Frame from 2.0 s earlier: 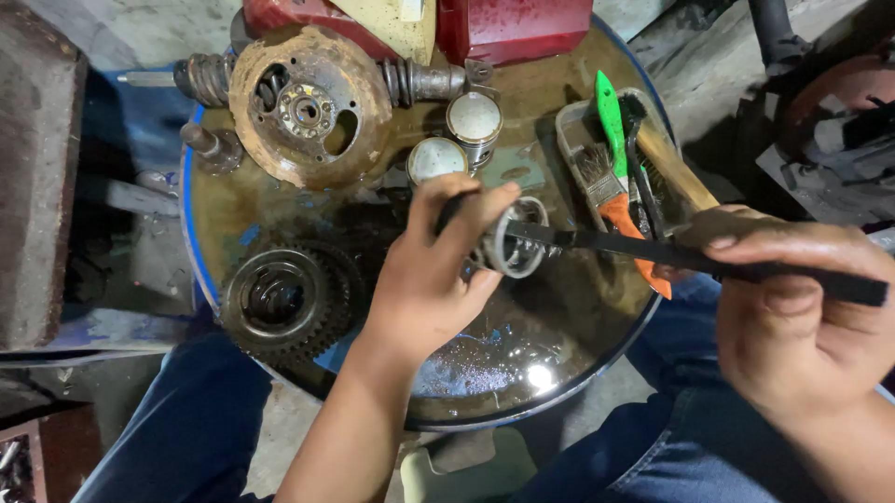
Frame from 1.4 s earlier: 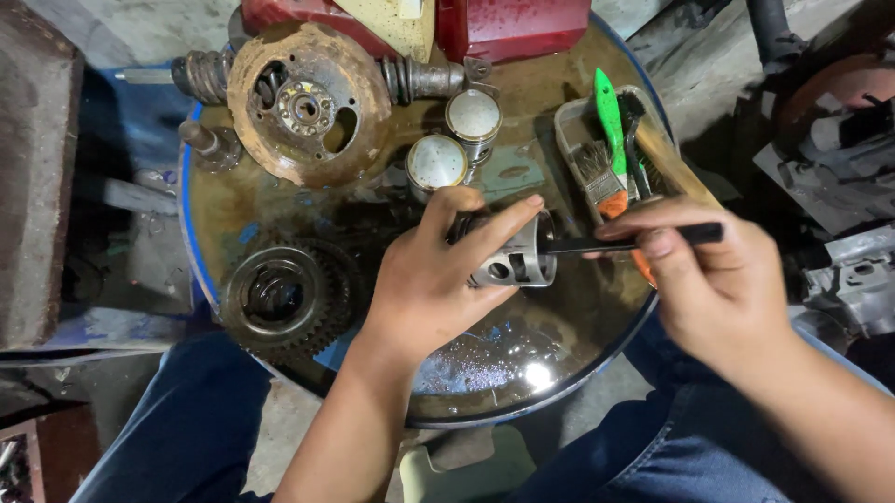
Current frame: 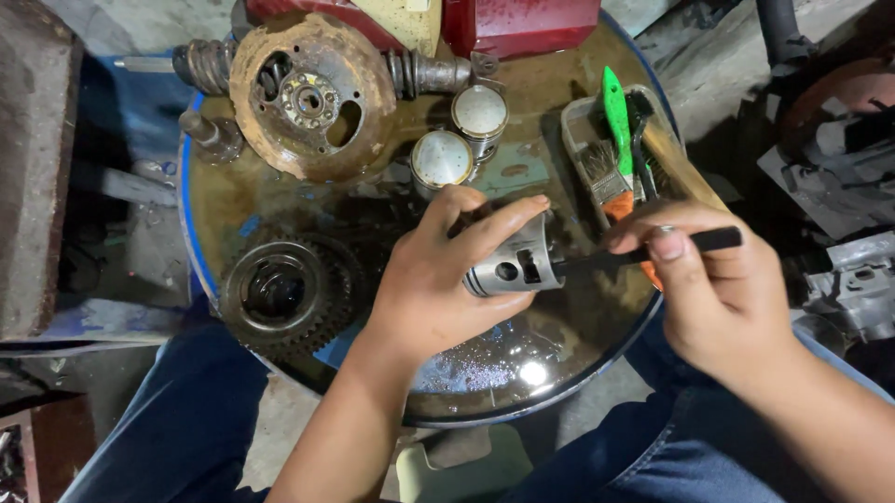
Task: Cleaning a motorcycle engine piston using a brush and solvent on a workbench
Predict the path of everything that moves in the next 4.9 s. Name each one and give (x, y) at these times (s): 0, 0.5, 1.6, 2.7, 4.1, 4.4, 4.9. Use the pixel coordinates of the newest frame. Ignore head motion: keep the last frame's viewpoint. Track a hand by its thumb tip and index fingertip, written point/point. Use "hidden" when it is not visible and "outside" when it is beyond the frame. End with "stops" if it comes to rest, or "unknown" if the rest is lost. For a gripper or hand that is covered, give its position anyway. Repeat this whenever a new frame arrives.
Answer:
hollow silver engine piston: (515, 257) (512, 252) (518, 244) (501, 243) (512, 258) (508, 255) (503, 250)
black long-handled scrub brush: (626, 256) (619, 235) (662, 226) (629, 281) (587, 287) (583, 290) (552, 302)
left hand: (519, 291)/(532, 204) (521, 288)/(525, 197) (516, 283)/(523, 197) (514, 276)/(497, 206) (491, 268)/(529, 218) (487, 255)/(528, 220) (503, 253)/(527, 218)
right hand: (663, 231)/(625, 247) (663, 207)/(630, 220) (725, 219)/(701, 206) (671, 306)/(651, 271) (590, 331)/(589, 287) (597, 349)/(587, 301) (562, 357)/(546, 315)

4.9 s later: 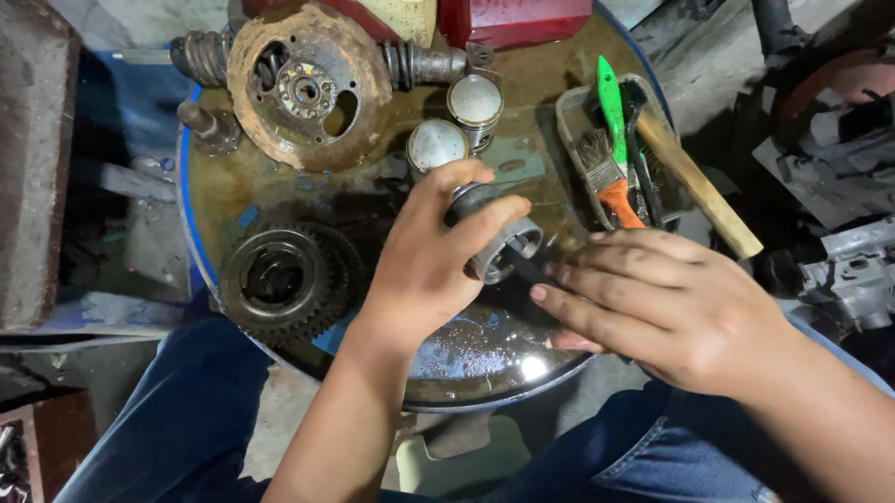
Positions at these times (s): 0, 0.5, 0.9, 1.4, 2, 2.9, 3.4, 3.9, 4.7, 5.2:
hollow silver engine piston: (498, 238) (492, 234) (490, 238) (490, 240) (493, 249) (489, 233) (484, 221) (484, 221) (482, 219) (472, 203)
black long-handled scrub brush: (545, 286) (558, 293) (557, 292) (561, 288) (578, 280) (627, 266) (642, 129) (616, 151) (612, 142) (640, 201)
left hand: (497, 241)/(521, 206) (493, 236)/(504, 194) (492, 236)/(500, 195) (493, 238)/(502, 198) (501, 243)/(509, 210) (515, 256)/(492, 195) (496, 246)/(484, 188) (494, 246)/(482, 188) (491, 247)/(483, 188) (502, 227)/(460, 169)
right hand: (555, 340)/(539, 298) (584, 380)/(568, 316) (573, 367)/(561, 307) (585, 364)/(569, 300) (611, 334)/(592, 280) (704, 329)/(659, 278) (654, 145)/(642, 121) (607, 171)/(604, 142) (624, 162)/(610, 130) (698, 223)/(655, 186)

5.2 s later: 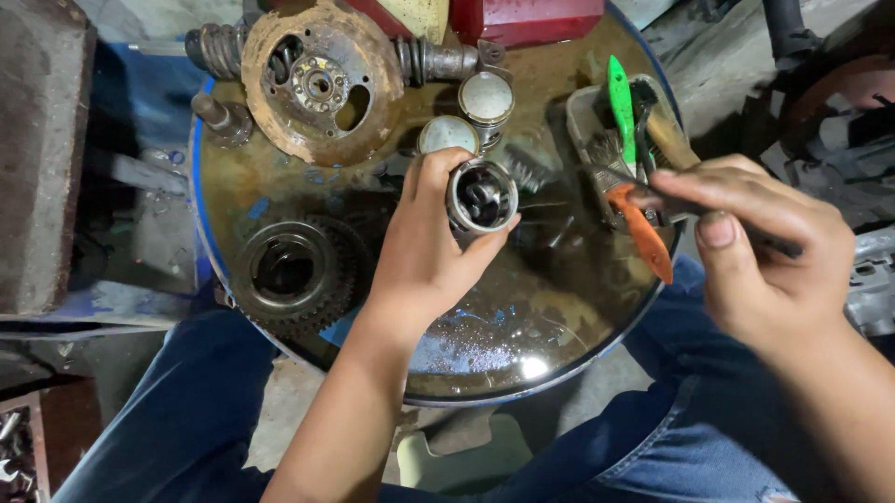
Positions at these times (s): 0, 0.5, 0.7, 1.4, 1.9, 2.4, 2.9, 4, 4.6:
hollow silver engine piston: (481, 198) (496, 212) (495, 212) (508, 231) (503, 236) (503, 234) (505, 237) (502, 229) (500, 229)
black long-handled scrub brush: (650, 198) (616, 227) (597, 231) (559, 270) (576, 268) (545, 269) (580, 265) (581, 260) (568, 271)
left hand: (511, 223)/(470, 164) (527, 239)/(497, 181) (523, 237)/(496, 180) (504, 251)/(527, 195) (516, 237)/(526, 206) (505, 235)/(525, 203) (517, 242)/(528, 208) (513, 231)/(518, 193) (505, 242)/(516, 186)
right hand: (707, 220)/(665, 184) (656, 246)/(625, 219) (633, 263)/(604, 232) (576, 308)/(559, 273) (607, 308)/(582, 274) (553, 312)/(544, 271) (612, 302)/(580, 269) (608, 291)/(575, 261) (595, 312)/(570, 270)

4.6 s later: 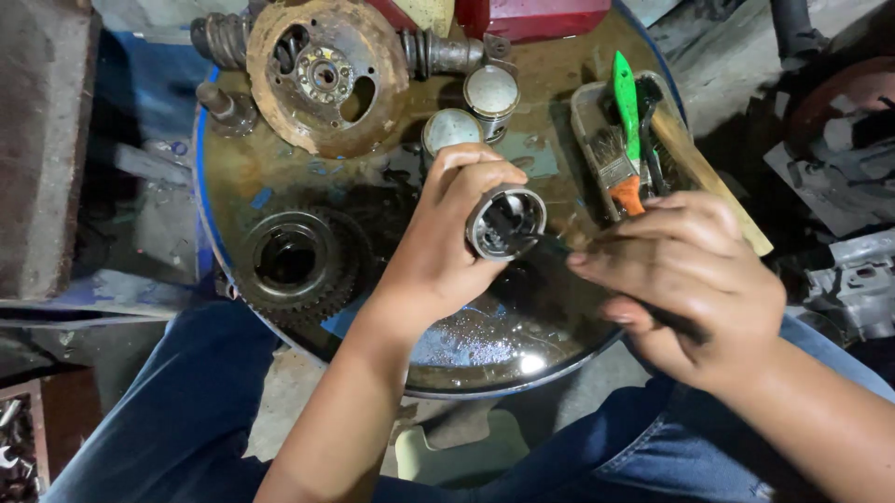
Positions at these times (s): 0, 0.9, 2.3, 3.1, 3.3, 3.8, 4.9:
hollow silver engine piston: (505, 222) (508, 216) (508, 237) (518, 250) (512, 245) (510, 239) (515, 249)
black long-handled scrub brush: (573, 264) (544, 260) (535, 273) (545, 272) (535, 276) (553, 257) (562, 279)
left hand: (510, 235)/(522, 179) (526, 246)/(515, 177) (529, 280)/(524, 215) (519, 300)/(524, 235) (518, 289)/(518, 232) (516, 279)/(509, 230) (518, 288)/(523, 222)
right hand: (600, 305)/(575, 263) (541, 300)/(537, 265) (540, 327)/(529, 284) (568, 311)/(547, 278) (555, 312)/(539, 275) (583, 275)/(552, 263) (567, 316)/(543, 283)

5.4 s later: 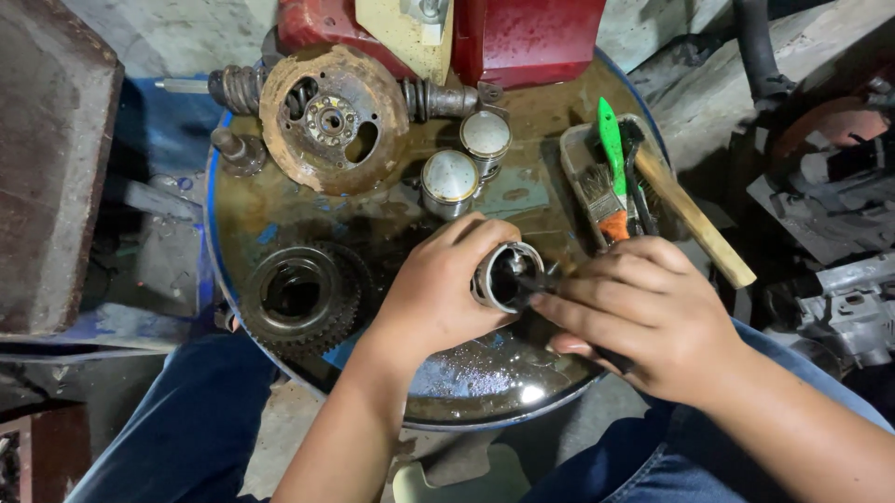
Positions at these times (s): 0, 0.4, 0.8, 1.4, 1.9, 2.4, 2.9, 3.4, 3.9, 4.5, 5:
hollow silver engine piston: (506, 277) (501, 269) (494, 258) (495, 259) (496, 260) (493, 258) (492, 252) (489, 241) stops
black long-handled scrub brush: (545, 299) (609, 278) (687, 172) (626, 178) (637, 173) (641, 161) stops
orange-handled paintbrush: (613, 225) (613, 225) (613, 225) (613, 225) (613, 225) (613, 225) (637, 229) (649, 165) (634, 177) (619, 197) (647, 183)
left hand: (511, 301)/(517, 248) (510, 298)/(511, 243) (508, 288)/(496, 229) (507, 291)/(499, 229) (506, 292)/(501, 230) (507, 288)/(499, 233) (517, 278)/(494, 227) (520, 270)/(482, 209) (518, 270)/(475, 209) (518, 270)/(479, 212) (521, 276)/(488, 215)
right hand: (551, 341)/(538, 305) (653, 295)/(604, 280) (712, 168)/(682, 168) (630, 201)/(615, 176) (667, 189)/(640, 167) (613, 242)/(618, 203) (639, 292)/(656, 249) (667, 172)/(648, 159) (625, 204)/(624, 164) (611, 233)/(601, 195) (668, 191)/(650, 175)

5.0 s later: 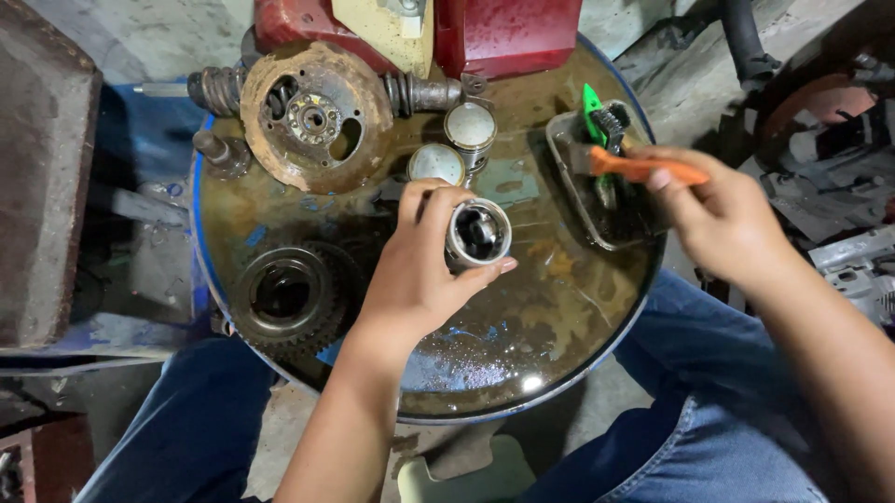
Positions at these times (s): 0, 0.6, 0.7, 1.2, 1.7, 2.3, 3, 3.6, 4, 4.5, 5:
hollow silver engine piston: (477, 233) (482, 236) (485, 235) (500, 242) (498, 249) (499, 243) (498, 247) (486, 232) (482, 227) stops
orange-handled paintbrush: (626, 166) (648, 141) (645, 149) (652, 198) (656, 237) (665, 233) (671, 237) (687, 141) (666, 136) (594, 187) (619, 165)
left hand: (510, 267)/(475, 207) (506, 267)/(485, 200) (511, 267)/(483, 194) (526, 273)/(496, 226) (527, 286)/(501, 224) (534, 277)/(517, 235) (530, 275)/(517, 241) (514, 257)/(494, 191) (505, 247)/(483, 185) stops
right hand: (654, 175)/(636, 160) (730, 145)/(697, 141) (730, 149)/(687, 146) (763, 204)/(740, 176) (770, 277)/(728, 238) (797, 290)/(770, 247) (815, 291)/(776, 247) (807, 146)/(772, 133) (724, 130)/(709, 122) (607, 229)/(588, 204) (643, 178)/(624, 169)

